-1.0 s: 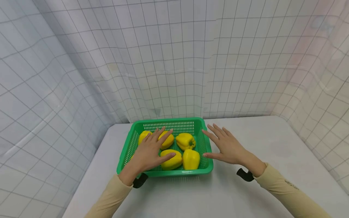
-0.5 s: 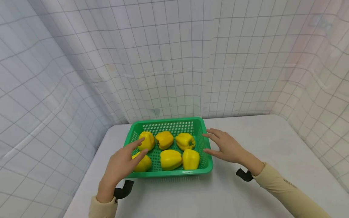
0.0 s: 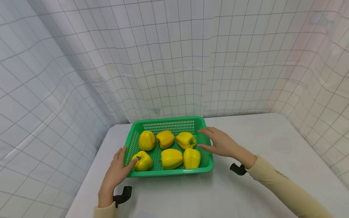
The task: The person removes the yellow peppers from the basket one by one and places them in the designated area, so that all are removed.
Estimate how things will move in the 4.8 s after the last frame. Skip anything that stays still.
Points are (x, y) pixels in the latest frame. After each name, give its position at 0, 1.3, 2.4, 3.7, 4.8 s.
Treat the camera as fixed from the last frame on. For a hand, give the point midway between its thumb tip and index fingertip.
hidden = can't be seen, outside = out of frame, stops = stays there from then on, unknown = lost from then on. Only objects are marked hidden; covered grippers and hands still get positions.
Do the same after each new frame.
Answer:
right hand: (193, 140) (162, 136) (157, 139) stops

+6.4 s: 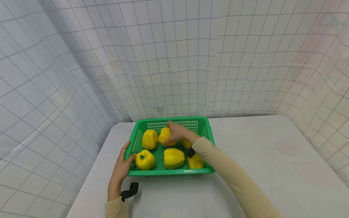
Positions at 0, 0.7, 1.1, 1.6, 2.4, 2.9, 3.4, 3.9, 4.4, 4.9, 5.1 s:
yellow bell pepper: (167, 136) (164, 135) (164, 133) (163, 131) (168, 125) (174, 122) (183, 119) (192, 118) (201, 118) (211, 119) (215, 120)
right hand: (159, 136) (156, 133) (156, 132) (156, 131) (161, 125) (167, 121) (176, 119) (185, 118) (195, 117) (205, 117) (209, 117)

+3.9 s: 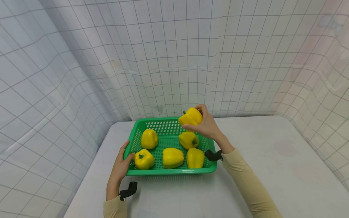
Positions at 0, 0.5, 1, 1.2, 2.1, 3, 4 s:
yellow bell pepper: (191, 118) (201, 118) (210, 119) (214, 120) (225, 126) (227, 132) (228, 136)
right hand: (184, 117) (195, 117) (205, 117) (209, 117) (221, 123) (223, 130) (224, 133)

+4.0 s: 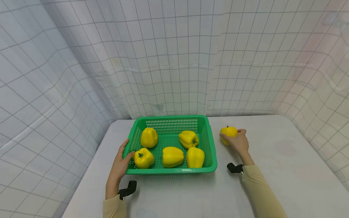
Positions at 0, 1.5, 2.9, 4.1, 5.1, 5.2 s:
right hand: (225, 132) (225, 130) (175, 130) (163, 153) (162, 156) (162, 156)

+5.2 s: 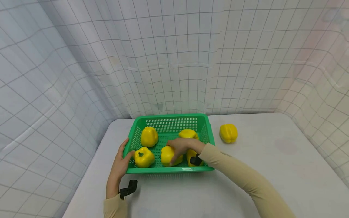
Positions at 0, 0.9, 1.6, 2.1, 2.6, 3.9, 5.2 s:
yellow bell pepper: (172, 156) (171, 155) (169, 151) (166, 147) (166, 142) (173, 133) (198, 122)
right hand: (162, 155) (162, 155) (160, 150) (158, 147) (158, 143) (165, 132) (191, 120)

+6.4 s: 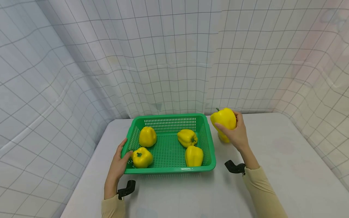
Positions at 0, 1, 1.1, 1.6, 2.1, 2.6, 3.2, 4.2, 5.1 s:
yellow bell pepper: (224, 120) (242, 121) (243, 121) (245, 124) (245, 125) (244, 127) (243, 129) stops
right hand: (218, 118) (236, 118) (237, 118) (239, 121) (241, 122) (240, 123) (240, 126) (239, 127) (242, 126)

